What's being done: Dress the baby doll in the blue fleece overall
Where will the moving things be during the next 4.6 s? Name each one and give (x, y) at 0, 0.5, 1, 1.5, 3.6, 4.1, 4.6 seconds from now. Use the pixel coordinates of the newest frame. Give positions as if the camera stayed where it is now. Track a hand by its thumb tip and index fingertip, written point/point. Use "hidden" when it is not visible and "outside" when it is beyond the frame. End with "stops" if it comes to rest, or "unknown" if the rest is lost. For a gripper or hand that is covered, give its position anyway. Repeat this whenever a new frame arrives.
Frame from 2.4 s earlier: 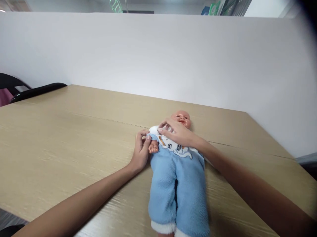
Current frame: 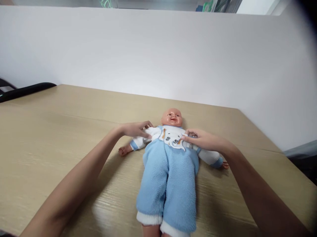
left hand: (151, 139)/(153, 130) (184, 136)/(182, 131) (199, 140)/(197, 138) (197, 142)/(197, 140) (181, 127)/(180, 124) (180, 125)/(179, 122) (182, 128)/(180, 125)
right hand: (180, 139)/(185, 142) (213, 165)/(211, 152) (214, 144)/(221, 130) (195, 147)/(192, 139) unknown

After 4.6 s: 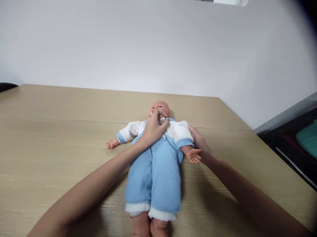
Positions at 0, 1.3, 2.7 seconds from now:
left hand: (167, 119)/(165, 117) (170, 122)/(167, 119) (189, 138)/(189, 128)
right hand: (181, 122)/(174, 127) (195, 149)/(194, 141) (198, 148)/(200, 138)

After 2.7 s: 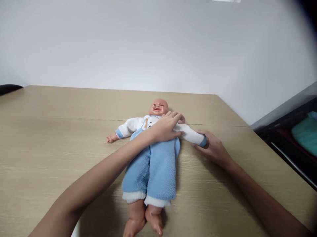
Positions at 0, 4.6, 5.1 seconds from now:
baby doll in white top: (155, 136) (125, 123) hidden
blue fleece overall: (151, 159) (112, 143) hidden
right hand: (193, 144)/(195, 134) (145, 137)/(149, 138) (157, 142)/(158, 140)

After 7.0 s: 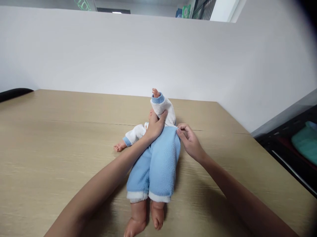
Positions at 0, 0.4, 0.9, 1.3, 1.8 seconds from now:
blue fleece overall: (156, 160) (161, 161) (160, 163) (160, 164) (163, 164)
left hand: (166, 110)/(165, 107) (176, 118)/(175, 112) (178, 120)/(178, 114) (179, 120)/(179, 115) (184, 134)/(186, 126)
right hand: (178, 129)/(178, 132) (179, 128)/(178, 132) (181, 137)/(177, 137) (179, 131)/(177, 135) (201, 132)/(191, 133)

